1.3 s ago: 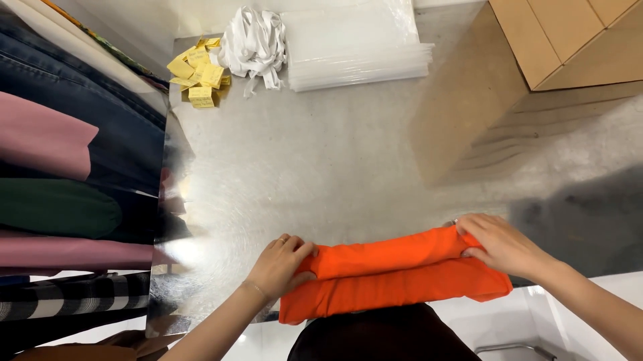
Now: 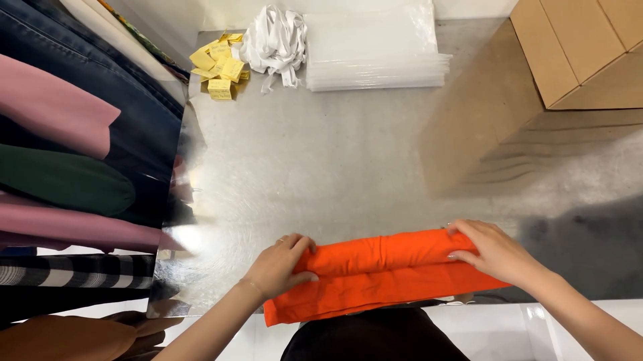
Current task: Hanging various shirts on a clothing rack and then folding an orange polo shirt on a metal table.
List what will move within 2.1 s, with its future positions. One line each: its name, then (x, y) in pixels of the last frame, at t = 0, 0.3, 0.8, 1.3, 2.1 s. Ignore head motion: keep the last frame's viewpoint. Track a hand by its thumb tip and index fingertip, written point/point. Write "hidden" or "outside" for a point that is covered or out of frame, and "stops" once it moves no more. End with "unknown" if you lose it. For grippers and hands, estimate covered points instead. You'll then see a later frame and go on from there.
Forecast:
orange polo shirt: (387, 271) (378, 248) (390, 254) (410, 260) (449, 225)
left hand: (317, 275)/(308, 255) (300, 252)/(312, 236) (323, 275)/(304, 255) (398, 242)/(406, 253) (445, 258)/(460, 227)
right hand: (451, 254)/(453, 240) (456, 239)/(442, 217) (447, 251)/(444, 243) (414, 260)/(390, 252) (435, 266)/(462, 250)

